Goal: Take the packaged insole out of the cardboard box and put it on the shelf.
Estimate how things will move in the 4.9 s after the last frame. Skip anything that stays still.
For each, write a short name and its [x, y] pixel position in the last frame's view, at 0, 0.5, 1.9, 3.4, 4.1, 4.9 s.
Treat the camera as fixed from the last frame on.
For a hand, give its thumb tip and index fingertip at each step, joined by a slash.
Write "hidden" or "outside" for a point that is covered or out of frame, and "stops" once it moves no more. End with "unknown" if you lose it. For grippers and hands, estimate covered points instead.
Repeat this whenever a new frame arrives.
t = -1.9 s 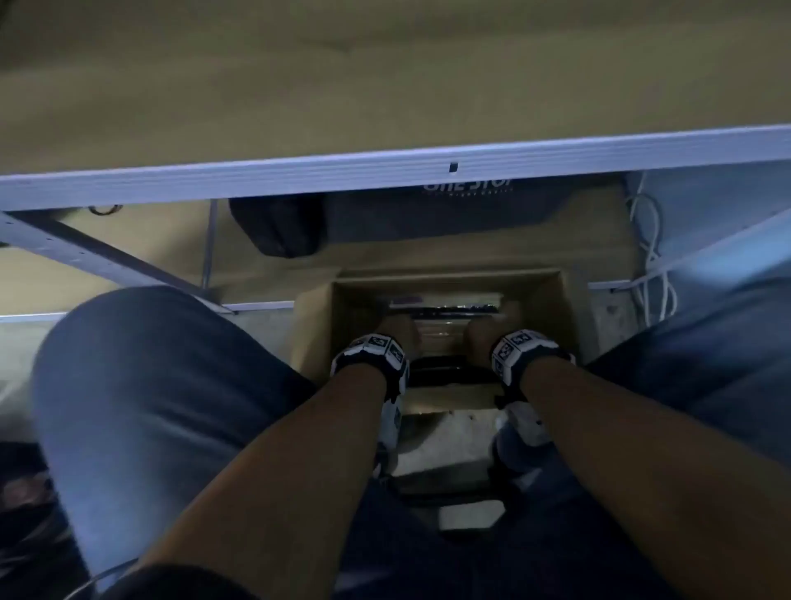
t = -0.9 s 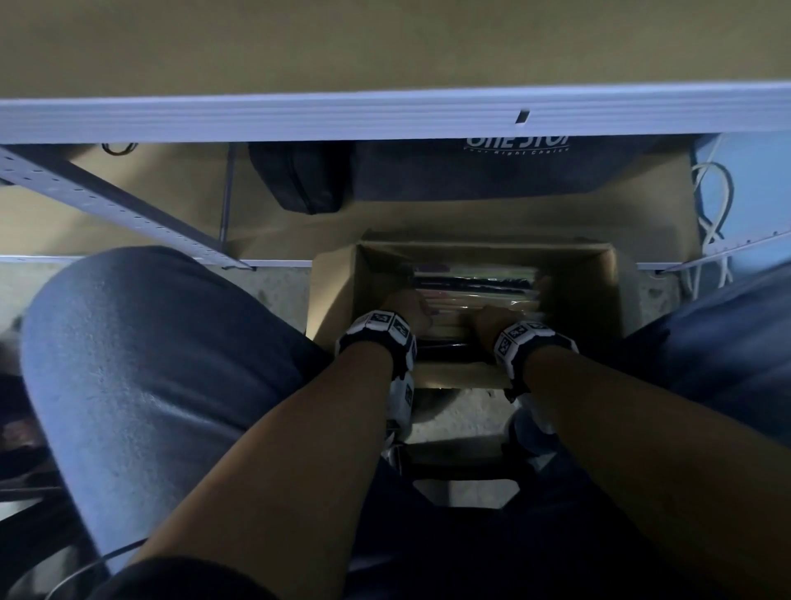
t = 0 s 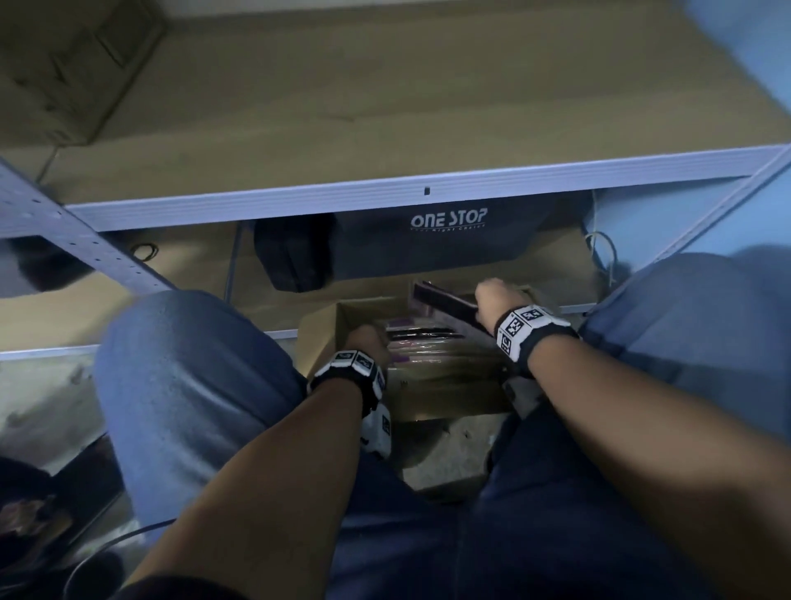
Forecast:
black insole packs with pink label: [460, 314] [491, 275] [487, 264] outside [242, 49] [266, 116]
yellow-green pack with beige insole: hidden hidden hidden [300, 62] [172, 99] [185, 83]
left hand: [393, 351]/[387, 351] [412, 353]/[413, 350] [412, 381]/[414, 369] [244, 67]/[238, 54] [106, 103]/[104, 98] [201, 93]/[189, 80]
right hand: [484, 316]/[482, 308] [508, 267]/[513, 265] [507, 258]/[510, 259] outside [279, 44]/[270, 50] [342, 100]/[344, 94]

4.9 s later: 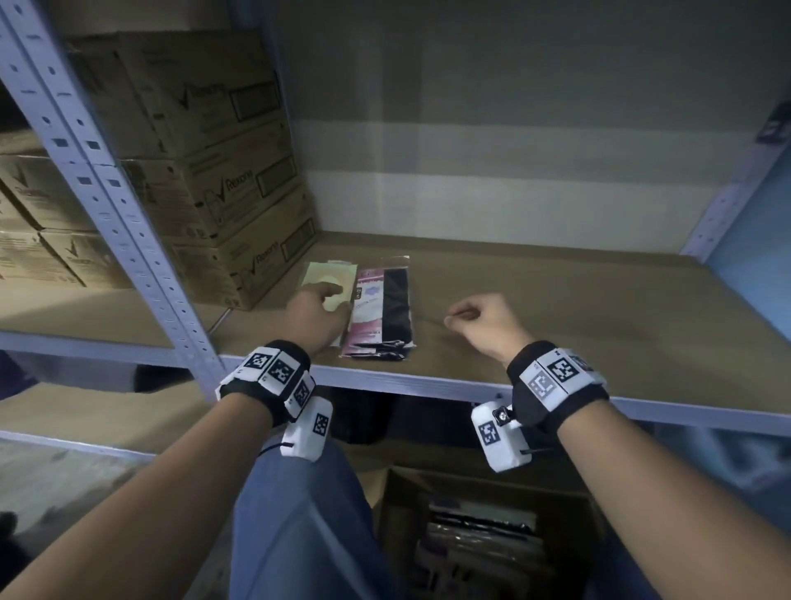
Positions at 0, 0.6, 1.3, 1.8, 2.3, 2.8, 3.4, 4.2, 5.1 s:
yellow-green pack with beige insole: [329, 282] [317, 303] stops
beige insole packs with purple label: hidden [473, 574] [473, 574] [473, 574] [473, 574] [474, 565] [544, 509] [586, 490] [588, 494]
beige insole pack with pink label: hidden hidden hidden hidden hidden hidden [488, 572] [488, 572] [507, 556]
left hand: [347, 302]/[339, 290] [480, 444]/[485, 442] [445, 530]/[450, 522] [446, 530]/[448, 530] [449, 523]/[446, 526] [443, 515]/[440, 508] [434, 526]/[430, 521] [460, 556]/[464, 534] [478, 556]/[482, 549]
right hand: [444, 320]/[446, 316] [519, 464]/[513, 458] [506, 543]/[508, 541] [498, 539]/[496, 545] [477, 543]/[477, 540] [509, 543]/[507, 547] [569, 512]/[580, 503] [613, 498]/[615, 503] [615, 501]/[620, 507]

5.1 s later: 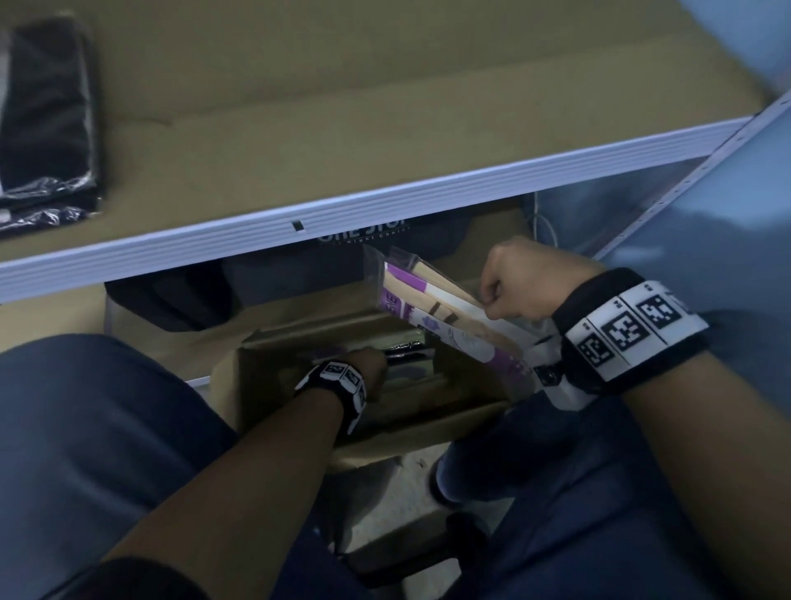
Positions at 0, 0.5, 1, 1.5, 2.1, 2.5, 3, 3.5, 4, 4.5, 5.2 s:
beige insole packs with purple label: [455, 315] [489, 311] [517, 272] outside outside [3, 102] [7, 108] stops
beige insole pack with pink label: [402, 377] [418, 380] [402, 355] [44, 152] outside outside outside outside stops
left hand: [369, 393]/[374, 384] [391, 358]/[395, 356] [333, 320]/[340, 323] outside outside outside outside [252, 287]/[262, 289] [318, 375]/[321, 377] [324, 391]/[323, 371] [313, 387]/[312, 389]
right hand: [487, 309]/[492, 315] [550, 296]/[547, 304] [600, 223]/[598, 244] outside outside [14, 74]/[3, 85] [80, 82]/[86, 72] [293, 259]/[295, 273] [401, 361]/[400, 371] [387, 364]/[390, 360] [387, 364]/[385, 364]

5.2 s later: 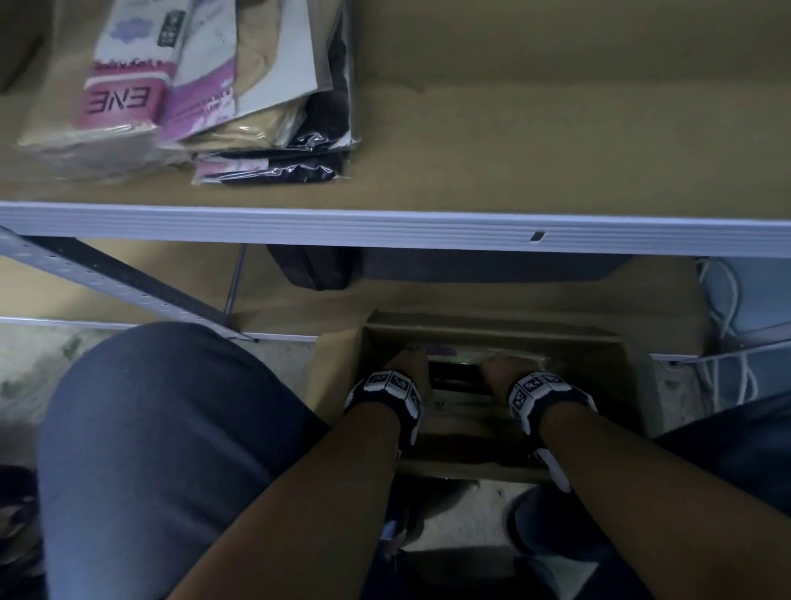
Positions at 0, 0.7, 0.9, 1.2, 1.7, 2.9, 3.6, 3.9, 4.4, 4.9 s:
green packs with grey insole: [467, 402] [495, 386] [522, 381] [586, 371] [628, 348] [615, 340] [612, 336] [612, 335] [609, 332] [629, 350]
black insole packs with pink label: hidden hidden [479, 372] [479, 372] [479, 372] [499, 376] [503, 374] stops
left hand: [417, 380]/[413, 381] [414, 371]/[411, 359] [409, 378]/[410, 365] [436, 380]/[428, 371] [453, 377]/[456, 356] [464, 369]/[476, 349] [463, 372]/[466, 362] [471, 373]/[469, 370] [467, 368]/[464, 364] [470, 373]/[465, 363]
right hand: [501, 382]/[496, 380] [524, 370]/[516, 359] [542, 374]/[548, 362] [614, 368]/[646, 373] [654, 349]/[684, 358] [646, 333]/[687, 344] [643, 328]/[683, 340] [640, 327]/[686, 336] [637, 326]/[678, 336] [647, 338]/[682, 351]

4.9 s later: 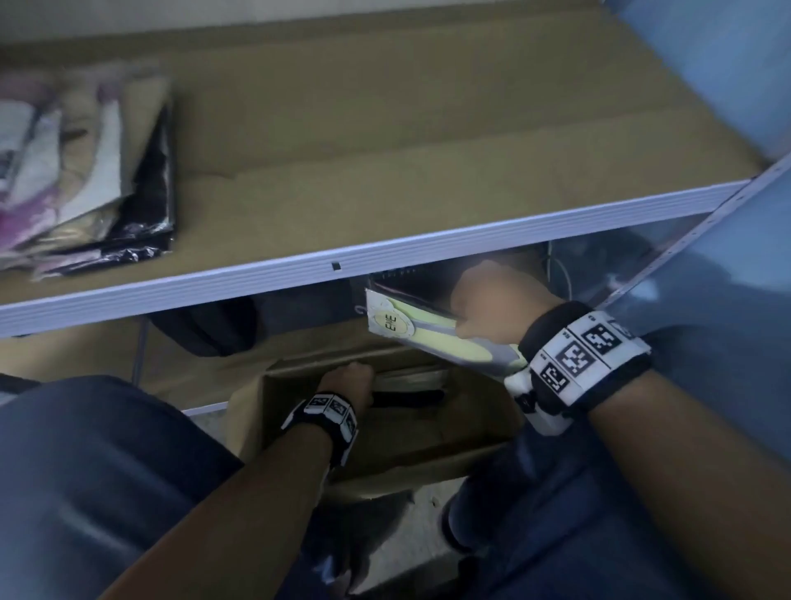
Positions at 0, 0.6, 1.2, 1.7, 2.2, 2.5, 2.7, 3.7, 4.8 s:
green packs with grey insole: [442, 336] [494, 343] outside outside [18, 127] [50, 141] stops
black insole packs with pink label: [405, 395] [394, 371] [190, 183] outside outside outside outside stops
green packs with white insole: hidden hidden hidden hidden hidden hidden hidden [385, 389] [359, 389]
left hand: [368, 394]/[364, 387] [349, 356]/[360, 357] [56, 168]/[39, 147] outside outside outside outside [347, 404]/[349, 394] [336, 431]/[325, 419]
right hand: [457, 325]/[474, 327] [526, 308]/[554, 322] outside/[439, 14] outside/[75, 19] [75, 94]/[93, 109] [128, 102]/[128, 90] [184, 138]/[179, 117] [419, 388]/[413, 379] [402, 378]/[400, 379]

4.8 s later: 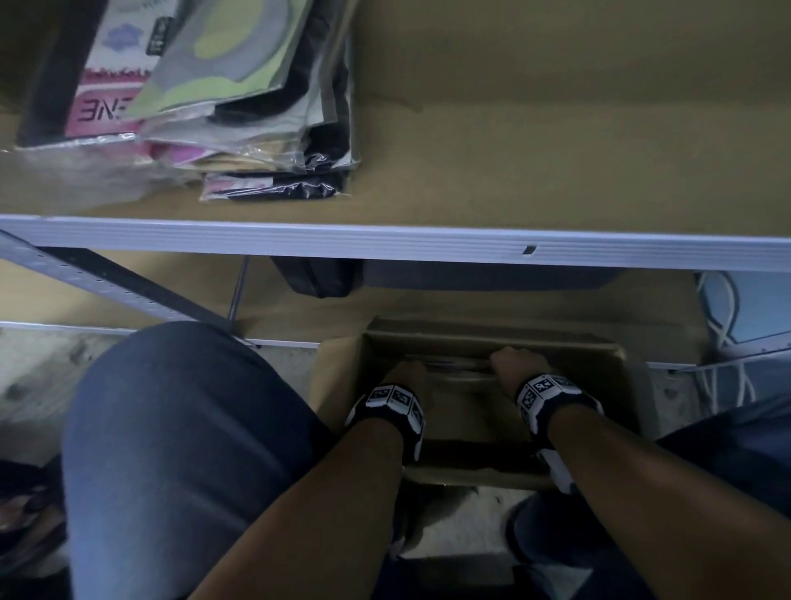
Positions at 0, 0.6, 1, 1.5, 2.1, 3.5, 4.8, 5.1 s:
green packs with white insole: [455, 369] [474, 371] [505, 379] [550, 377] [616, 353] [587, 323] hidden hidden
white packs with green label: hidden hidden hidden [478, 397] [478, 397] [478, 426] [558, 378] outside
left hand: [415, 400]/[404, 384] [420, 383]/[413, 372] [424, 399]/[417, 390] [427, 415]/[422, 404] [438, 390]/[438, 367] [452, 402]/[460, 374] [450, 341]/[470, 317] [140, 122]/[73, 38]
right hand: [504, 370]/[499, 369] [536, 360]/[521, 359] [563, 375]/[561, 378] [615, 379]/[614, 386] [677, 343]/[682, 364] [626, 321]/[645, 325] unknown

